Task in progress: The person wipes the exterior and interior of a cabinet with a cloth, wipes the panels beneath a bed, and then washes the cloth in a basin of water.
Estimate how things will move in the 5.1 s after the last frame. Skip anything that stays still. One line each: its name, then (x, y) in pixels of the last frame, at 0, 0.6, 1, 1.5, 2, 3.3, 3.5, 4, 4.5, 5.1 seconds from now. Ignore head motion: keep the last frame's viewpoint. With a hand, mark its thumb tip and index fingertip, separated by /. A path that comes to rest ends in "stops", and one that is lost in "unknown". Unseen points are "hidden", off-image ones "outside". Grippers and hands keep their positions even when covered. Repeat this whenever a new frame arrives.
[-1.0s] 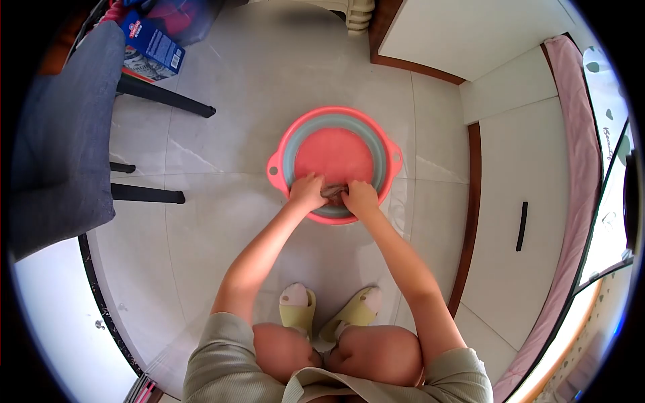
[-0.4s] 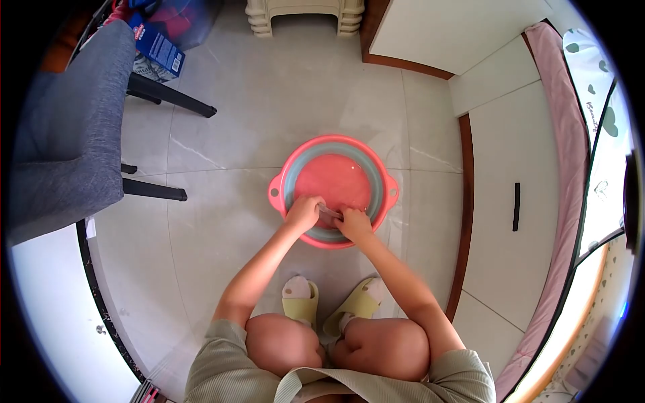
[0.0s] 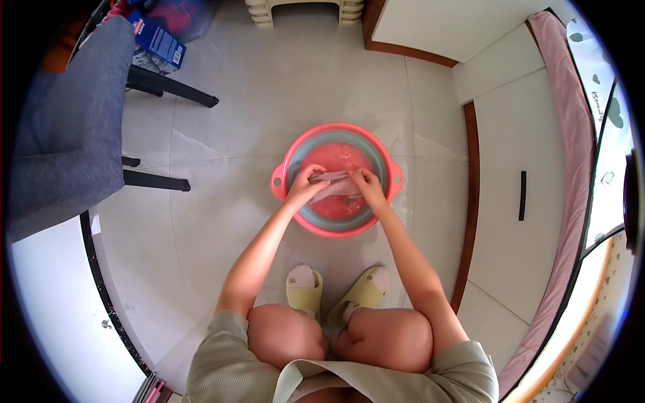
small grey cloth: (335, 185) (336, 180) (336, 189) (339, 178) (338, 177) (339, 194) (341, 187) (344, 176) (340, 182) (327, 178)
left hand: (325, 176)/(324, 176) (324, 160)/(321, 166) (336, 161)/(340, 172) (326, 181)/(328, 167) (334, 179)/(327, 179) (328, 208)/(334, 177) (330, 201)/(331, 173) (344, 175)/(352, 176) (343, 169)/(346, 167) (341, 179)/(334, 182)
right hand: (351, 173)/(352, 179) (343, 165)/(347, 168) (339, 157)/(338, 169) (354, 181)/(354, 170) (349, 175)/(351, 173) (348, 194)/(347, 177) (352, 191)/(355, 181) (353, 165)/(354, 164) (355, 181)/(363, 177) (352, 182)/(354, 172)

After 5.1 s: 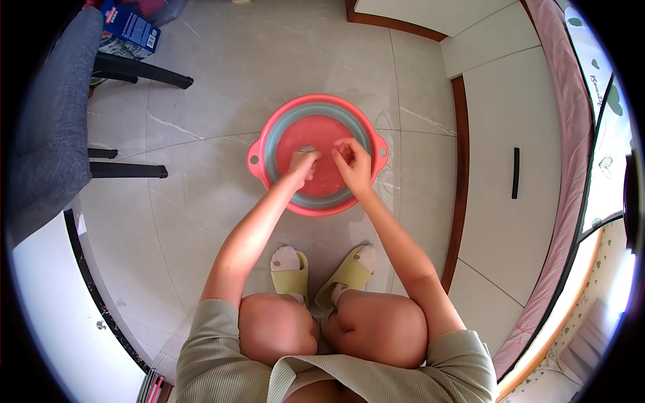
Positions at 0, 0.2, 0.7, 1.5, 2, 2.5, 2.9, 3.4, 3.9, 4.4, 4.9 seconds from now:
small grey cloth: (307, 153) (314, 165) (323, 167) (318, 163) (317, 171) (317, 184) (324, 171) (316, 170) (256, 167) (260, 187) (291, 157)
pink and grey collapsible basin: (317, 155) (317, 155) (317, 155) (317, 155) (317, 155) (317, 155) (317, 155) (317, 155) (319, 155) (321, 153) (358, 134)
left hand: (322, 154)/(314, 157) (332, 168)/(324, 166) (318, 173)/(321, 154) (323, 176)/(315, 179) (307, 172)/(312, 153) (324, 170)/(333, 166) (310, 166)/(318, 156) (319, 180)/(316, 165) (269, 171)/(264, 163) (275, 186)/(262, 176) (309, 158)/(298, 153)
right hand: (333, 156)/(336, 146) (327, 168)/(315, 148) (332, 171)/(333, 165) (333, 171)/(323, 149) (323, 175)/(329, 174) (310, 190)/(330, 190) (327, 179)/(332, 172) (343, 171)/(335, 161) (374, 179)/(377, 169) (360, 188)/(359, 179) (393, 176)/(394, 167)

